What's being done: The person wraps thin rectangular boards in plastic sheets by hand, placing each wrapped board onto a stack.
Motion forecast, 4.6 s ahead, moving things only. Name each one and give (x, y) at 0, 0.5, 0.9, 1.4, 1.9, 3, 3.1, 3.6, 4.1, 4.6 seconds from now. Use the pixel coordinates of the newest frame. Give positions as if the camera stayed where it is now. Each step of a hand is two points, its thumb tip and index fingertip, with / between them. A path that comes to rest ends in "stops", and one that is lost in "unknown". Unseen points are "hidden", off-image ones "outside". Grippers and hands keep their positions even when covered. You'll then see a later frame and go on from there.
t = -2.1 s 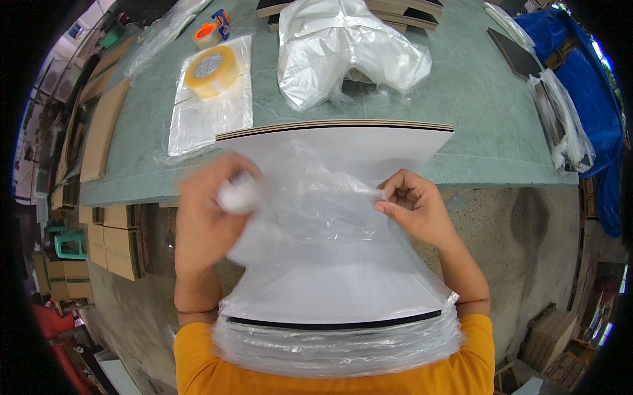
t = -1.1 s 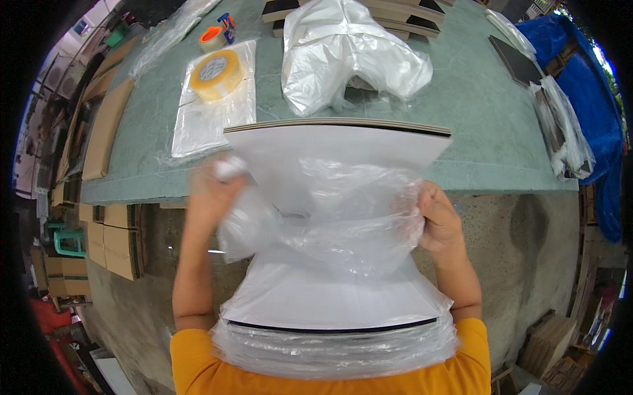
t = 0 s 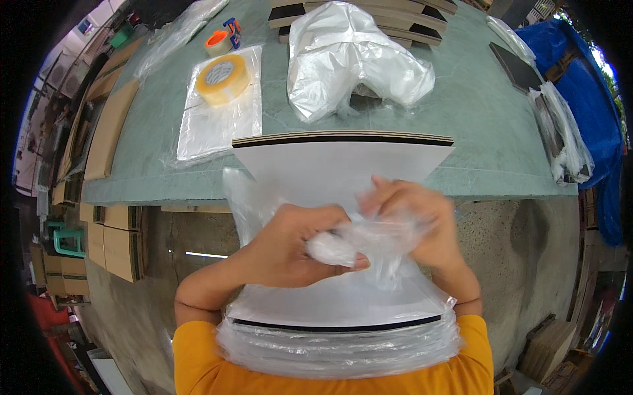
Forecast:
thin black-and-white board: (341, 178) (341, 178) (341, 178) (341, 178) (335, 189) (323, 271) (335, 284) stops
clear plastic bag: (376, 242) (322, 248) (390, 234) (351, 215) (332, 192) (323, 276) (335, 290) stops
clear plastic bag: hidden hidden hidden hidden hidden (227, 253) (259, 255) (351, 185) (340, 194) (331, 223)
left hand: (339, 259)/(350, 245) (296, 248)/(303, 224) (319, 305)/(327, 297) (256, 251)/(253, 241) (228, 188)/(235, 154) (246, 288)/(261, 281) (298, 285)/(309, 276) (368, 227)/(372, 147) (338, 199)/(327, 166) (320, 197)/(310, 169)
right hand: (367, 257)/(368, 238) (379, 272)/(372, 259) (405, 206)/(403, 193) (484, 167)/(489, 159) (462, 202)/(462, 172) (455, 268)/(431, 267) (412, 297)/(381, 295) (336, 230)/(330, 218) (374, 198)/(381, 195) (362, 258)/(357, 228)

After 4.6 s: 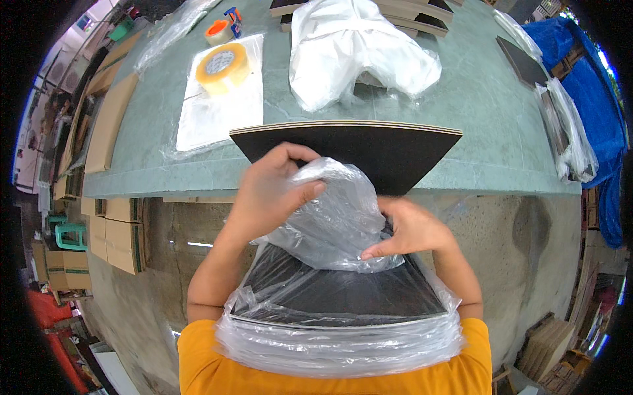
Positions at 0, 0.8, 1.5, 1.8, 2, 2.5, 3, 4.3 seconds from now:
thin black-and-white board: (351, 158) (351, 158) (351, 158) (351, 158) (351, 158) (351, 158) (351, 158) (341, 221)
clear plastic bag: (334, 215) (372, 224) (361, 233) (330, 193) (303, 200) (328, 210) (351, 212) (338, 222)
left hand: (323, 188)/(313, 160) (363, 231)/(351, 225) (356, 231)/(347, 230) (249, 180)/(244, 184) (288, 199)/(279, 184) (325, 178)/(324, 197) (287, 242)/(282, 239) (227, 204)/(233, 195)
right hand: (366, 252)/(361, 220) (381, 196)/(373, 197) (371, 202)/(379, 214) (419, 197)/(418, 213) (360, 252)/(360, 238) (345, 268)/(340, 268) (395, 233)/(392, 218) (464, 218)/(467, 200)

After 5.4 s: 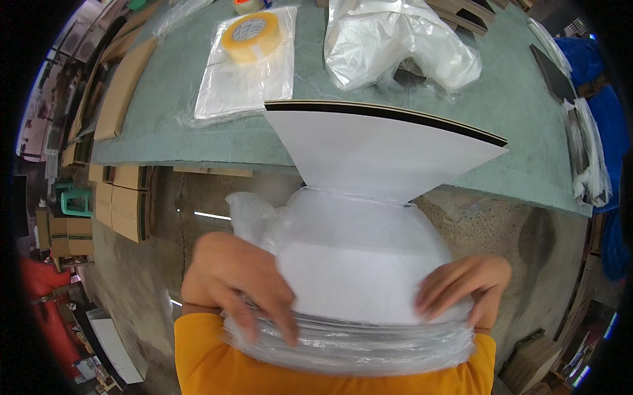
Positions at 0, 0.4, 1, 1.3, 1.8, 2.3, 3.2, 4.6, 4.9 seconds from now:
thin black-and-white board: (371, 155) (371, 155) (371, 155) (371, 155) (371, 155) (371, 155) (371, 155) (319, 251) (331, 266)
clear plastic bag: (255, 217) (255, 217) (374, 212) (387, 212) (360, 207) (381, 222) (441, 208) (326, 260) (333, 271)
left hand: (253, 337)/(278, 337) (391, 203)/(391, 193) (357, 211)/(360, 161) (372, 211)/(359, 196) (341, 191)/(325, 172) (387, 198)/(385, 212) (299, 248)/(282, 247) (316, 196)/(312, 176) (312, 216)/(304, 199)
right hand: (463, 313)/(434, 302) (367, 240)/(373, 224) (409, 222)/(404, 217) (411, 203)/(412, 209) (420, 234)/(415, 222) (378, 270)/(366, 262) (521, 197)/(523, 188) (396, 208)/(395, 202) (401, 232)/(398, 229)

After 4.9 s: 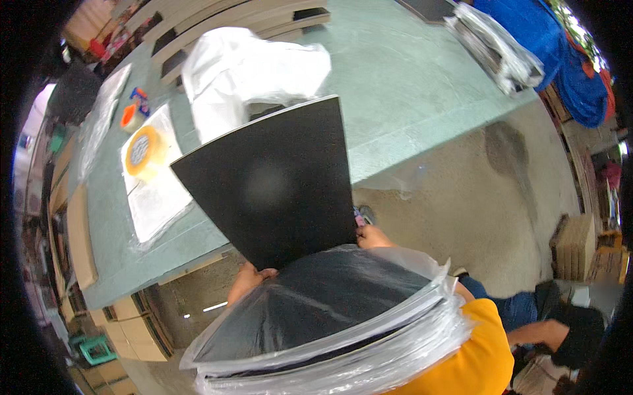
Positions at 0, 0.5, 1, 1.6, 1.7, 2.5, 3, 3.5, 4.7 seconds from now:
thin black-and-white board: (316, 301) (315, 294) (303, 290) (306, 289) (306, 288) (301, 283) (319, 301) stops
clear plastic bag: (316, 306) (314, 293) (307, 295) (306, 294) (305, 294) (303, 288) (320, 306) stops
clear plastic bag: hidden hidden hidden hidden hidden (181, 212) (271, 221) (252, 225) (271, 260)
left hand: (272, 272)/(260, 261) (278, 365)/(309, 334) (244, 119)/(250, 106) (253, 35)/(241, 37) (261, 40)/(253, 36) (212, 254)/(209, 242) (198, 199)/(213, 195) (192, 210)/(216, 205) (171, 246)/(167, 241)
right hand: (359, 239)/(356, 237) (383, 331)/(332, 326) (300, 274)/(288, 269) (312, 270)/(301, 262) unknown

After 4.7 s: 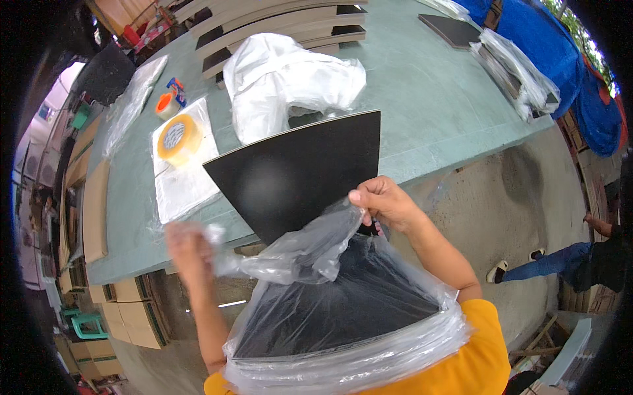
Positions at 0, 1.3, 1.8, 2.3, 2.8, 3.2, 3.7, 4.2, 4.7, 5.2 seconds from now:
thin black-and-white board: (302, 178) (302, 178) (302, 178) (302, 178) (302, 178) (302, 178) (302, 178) (307, 223) (341, 284) (343, 308)
clear plastic bag: (297, 252) (312, 238) (315, 245) (317, 238) (297, 212) (292, 213) (255, 190) (294, 226) (341, 287) (343, 312)
left hand: (197, 229)/(194, 224) (294, 238)/(288, 244) (234, 211)/(236, 199) (283, 285)/(290, 276) (239, 254)/(238, 244) (228, 248)/(230, 244) (176, 199)/(163, 179) (213, 253)/(206, 220) (275, 267)/(272, 264) (307, 268)/(307, 263)
right hand: (352, 202)/(358, 211) (315, 216)/(317, 203) (311, 265)/(306, 271) (370, 244)/(370, 237) (370, 234)/(368, 223) (378, 226)/(377, 224) (375, 166)/(348, 140) (432, 193)/(422, 179) (381, 233)/(378, 231) (352, 264)/(349, 254)

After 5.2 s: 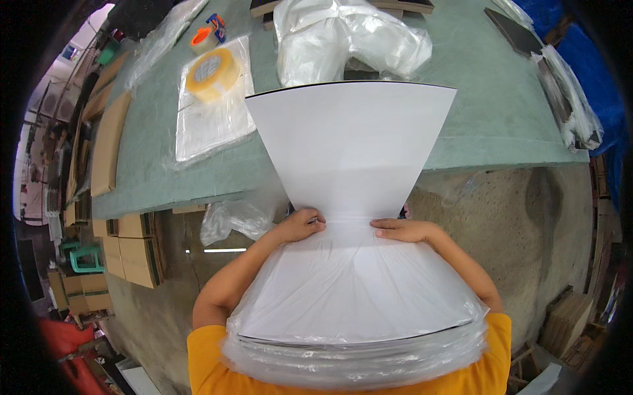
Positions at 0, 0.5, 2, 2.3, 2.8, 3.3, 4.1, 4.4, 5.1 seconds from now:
thin black-and-white board: (354, 281) (367, 269) (367, 269) (367, 269) (367, 269) (367, 269) (367, 269) (367, 269) hidden
thin black-and-white board: (350, 153) (350, 153) (350, 153) (350, 153) (350, 153) (350, 153) (354, 157) (357, 193) (357, 262)
clear plastic bag: (354, 286) (368, 274) (368, 274) (368, 274) (368, 274) (368, 274) (368, 274) (368, 274) hidden
clear plastic bag: (235, 219) (361, 188) (359, 195) (303, 178) (284, 175) (364, 183) (353, 130) (359, 190) (352, 267)
left hand: (329, 231)/(329, 226) (339, 178)/(337, 172) (355, 201)/(340, 208) (209, 149)/(197, 144) (280, 140)/(292, 123) (287, 249)/(304, 231) (222, 152)/(241, 101) (226, 194)/(239, 166) (307, 329)/(344, 312)
right hand: (376, 238)/(374, 226) (370, 217)/(370, 204) (386, 177)/(374, 186) (388, 209)/(385, 207) (341, 204)/(331, 206) (405, 206)/(406, 196) (465, 146)/(453, 101) (482, 183)/(467, 166) (430, 307)/(380, 301)

